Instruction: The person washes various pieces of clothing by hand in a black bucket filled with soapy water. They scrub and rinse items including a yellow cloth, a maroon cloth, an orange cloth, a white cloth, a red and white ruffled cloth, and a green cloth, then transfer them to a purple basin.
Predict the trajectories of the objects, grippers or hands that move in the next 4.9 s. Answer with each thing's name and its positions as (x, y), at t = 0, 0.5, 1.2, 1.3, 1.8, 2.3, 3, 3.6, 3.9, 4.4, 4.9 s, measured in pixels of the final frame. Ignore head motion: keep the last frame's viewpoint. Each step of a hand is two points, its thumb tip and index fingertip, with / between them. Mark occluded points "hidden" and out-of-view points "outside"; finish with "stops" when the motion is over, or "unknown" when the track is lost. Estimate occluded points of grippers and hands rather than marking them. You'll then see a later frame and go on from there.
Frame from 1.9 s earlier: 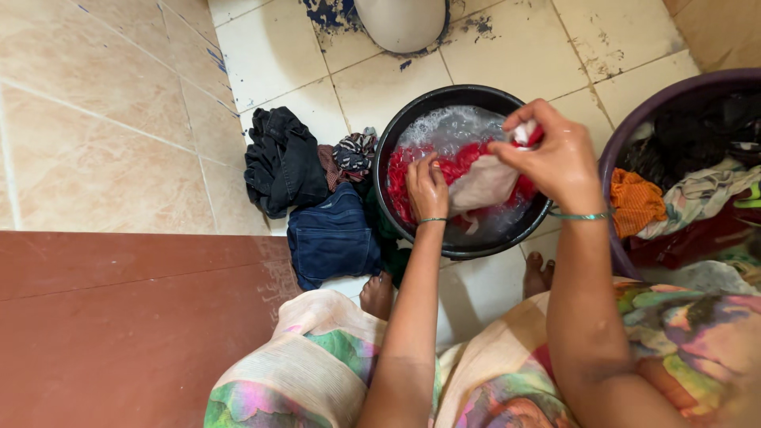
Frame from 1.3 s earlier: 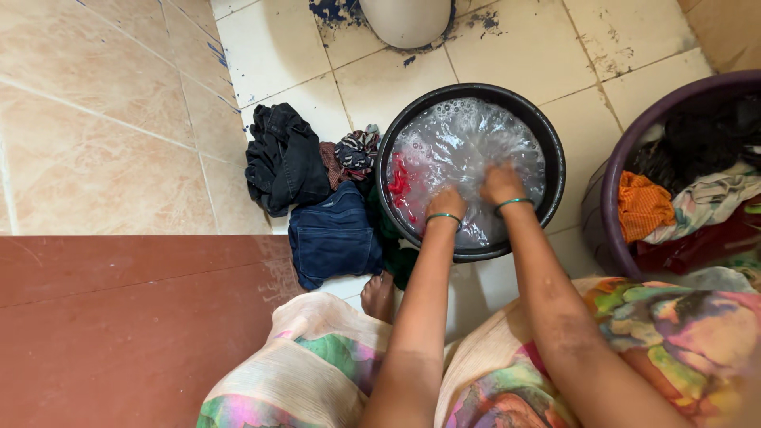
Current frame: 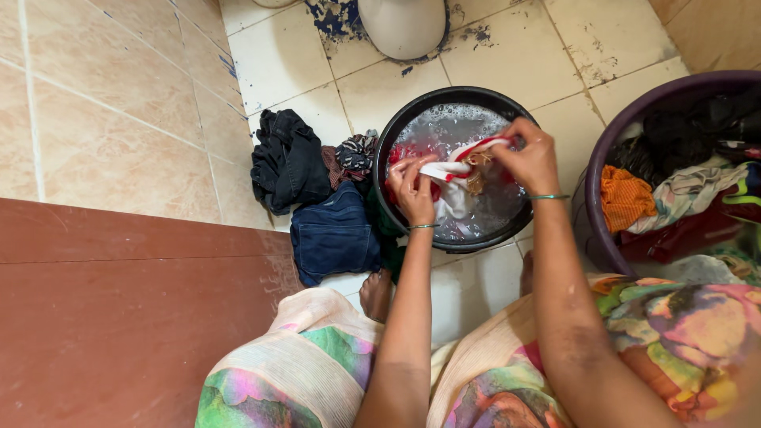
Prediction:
red and white ruffled dress: (454, 178) (468, 179) (469, 178) (470, 177) (459, 180) (428, 179) (468, 180) (456, 175) (450, 165) (452, 172) (453, 181)
left hand: (427, 170)/(430, 159) (394, 170)/(398, 152) (439, 177)/(401, 143) (425, 180)/(402, 146) (428, 176)/(422, 150) (446, 196)/(445, 191) (432, 170)/(390, 141) (444, 209)/(430, 163) (439, 203)/(436, 200) (439, 202)/(435, 192) (418, 171)/(419, 152)
right hand: (496, 141)/(505, 139) (535, 110)/(547, 109) (548, 116)/(554, 90) (538, 99)/(552, 66) (499, 191)/(489, 148) (482, 191)/(484, 187) (508, 132)/(505, 111) (474, 201)/(464, 154) (478, 185)/(477, 181) (477, 194)/(476, 184) (452, 190)/(457, 175)

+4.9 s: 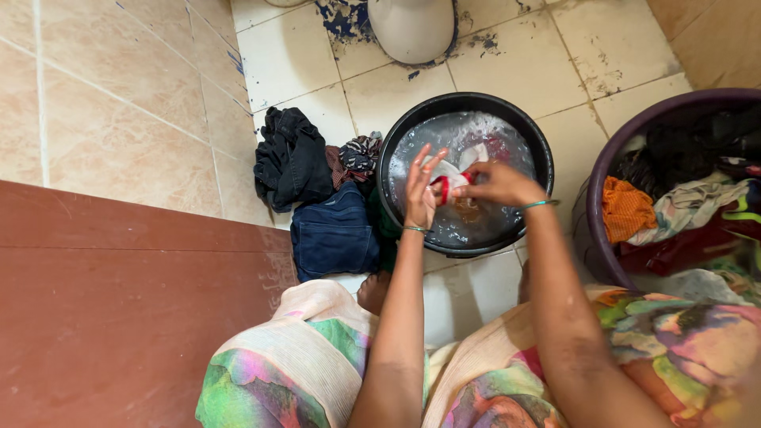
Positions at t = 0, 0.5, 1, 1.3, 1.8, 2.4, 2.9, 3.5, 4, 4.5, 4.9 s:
red and white ruffled dress: (461, 181) (470, 168) (469, 183) (468, 184) (470, 192) (443, 174) (449, 173) (464, 178) (472, 169) (472, 184) (466, 182)
left hand: (427, 169)/(429, 150) (449, 187)/(452, 176) (449, 194)/(445, 153) (467, 211)/(447, 161) (445, 186)/(459, 181) (427, 175)/(434, 174) (450, 185)/(442, 193) (429, 159)/(432, 156) (407, 160)/(422, 157) (458, 184)/(438, 167) (466, 208)/(452, 195)
right hand: (460, 189)/(465, 175) (468, 204)/(470, 204) (496, 125)/(493, 140) (486, 127)/(468, 139) (505, 143)/(499, 138) (439, 208)/(454, 167) (468, 201)/(469, 201) (493, 134)/(490, 137) (527, 107)/(506, 104) (487, 148)/(483, 146) (467, 179)/(479, 173)

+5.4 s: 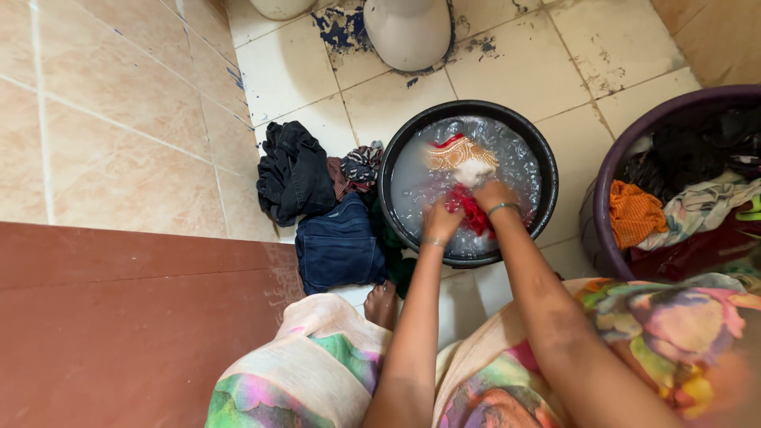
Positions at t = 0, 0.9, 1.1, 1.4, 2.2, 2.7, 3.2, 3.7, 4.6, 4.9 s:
red and white ruffled dress: (464, 178) (455, 173) (449, 191) (443, 200) (454, 205) (453, 204) (470, 214) (475, 233) (549, 214) (752, 213)
left hand: (462, 210)/(447, 194) (408, 174)/(413, 188) (393, 180)/(421, 174) (392, 188)/(418, 182) (421, 190)/(435, 185) (437, 201)/(448, 195) (447, 201)/(452, 192) (467, 195)/(453, 179) (540, 180)/(499, 143) (652, 192)/(631, 151)
right hand: (471, 192)/(488, 187) (493, 144)/(478, 142) (477, 166)/(457, 163) (461, 189)/(445, 185) (481, 196)/(464, 191) (506, 168)/(491, 169) (504, 144)/(489, 125) (461, 165)/(457, 164) (564, 184)/(556, 183) outside

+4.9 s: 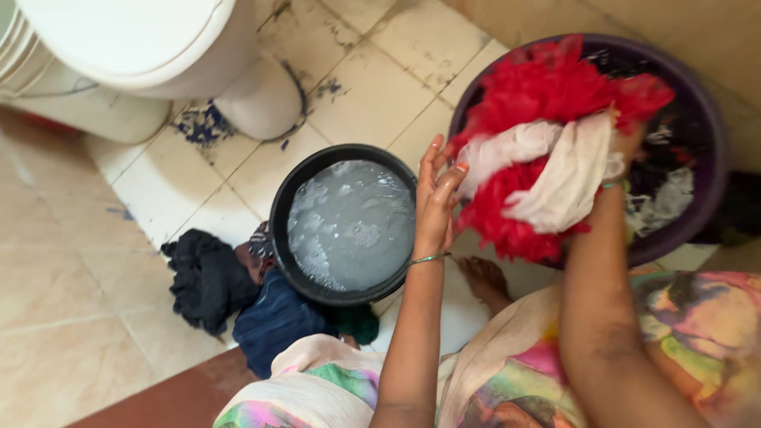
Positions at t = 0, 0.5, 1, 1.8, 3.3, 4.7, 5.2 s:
red and white ruffled dress: (541, 149) (567, 149) (552, 178) (525, 166) (543, 163) stops
left hand: (460, 169)/(439, 138) (568, 228)/(555, 169) (563, 232)/(540, 167) (530, 211)/(527, 197) (299, 261)/(299, 249) (274, 262)/(271, 255) (244, 267)/(247, 266)
right hand: (585, 117)/(580, 116) (545, 131)/(563, 106) (536, 164)/(539, 149) (544, 159)/(556, 137) (334, 221)/(331, 211) (341, 236)/(345, 228) (333, 236)/(335, 228)

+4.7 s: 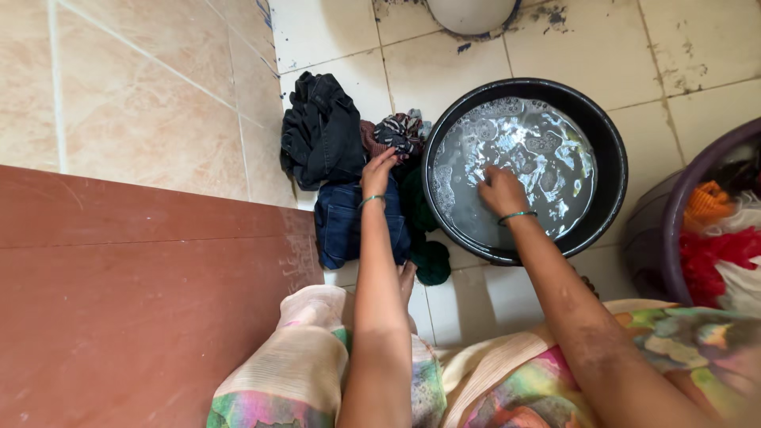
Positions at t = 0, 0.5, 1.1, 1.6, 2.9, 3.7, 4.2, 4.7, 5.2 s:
maroon cloth: (371, 138) (370, 139) (515, 159) hidden hidden (508, 185) (526, 192) (550, 202) (585, 217)
dark green cloth: (421, 232) (421, 232) (421, 232) (421, 232) (415, 234) (396, 183) (430, 191) (428, 198) (435, 199)
small black cloth: hidden hidden hidden (411, 168) (398, 175) (399, 144) (575, 182) (561, 181) (561, 181)
left hand: (395, 160)/(392, 150) (377, 147)/(373, 147) (407, 154)/(407, 147) (426, 182)/(401, 163) (405, 189)/(392, 178) (358, 164)/(366, 155) (516, 186)/(517, 167) (396, 199)/(395, 171) (438, 220)/(401, 190)
right hand: (481, 182)/(488, 177) (476, 177)/(481, 171) (518, 149)/(516, 136) (506, 186)/(506, 188) (487, 193)/(498, 187) (493, 190)/(516, 172) (538, 166)/(503, 163) (465, 201)/(470, 175) (469, 198)/(480, 158)

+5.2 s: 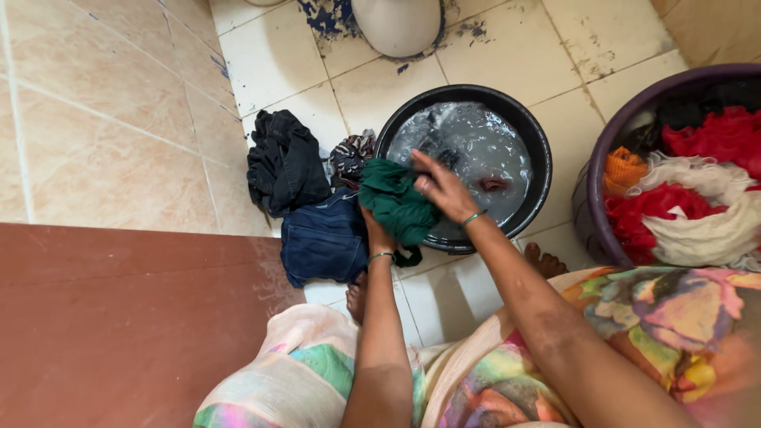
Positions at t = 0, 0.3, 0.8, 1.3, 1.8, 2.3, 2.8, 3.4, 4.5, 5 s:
dark green cloth: (398, 200) (398, 203) (418, 207) (445, 190) (449, 177) (452, 194) (455, 178) (458, 182) (459, 174) (473, 158)
left hand: (403, 218)/(364, 196) (397, 232)/(376, 205) (376, 223)/(373, 218) (355, 172)/(361, 165) (458, 215)/(437, 165) (431, 200)/(425, 190) (467, 196)/(450, 182) (429, 203)/(430, 187) (427, 178)/(412, 168) (406, 175)/(404, 160)
right hand: (415, 188)/(417, 151) (406, 210)/(404, 177) (453, 170)/(439, 165) (502, 108)/(483, 123) (458, 176)/(475, 145) (479, 170)/(487, 152) (461, 158)/(496, 132) (506, 138)/(522, 131) (498, 162)/(507, 136) (536, 111)/(523, 106)

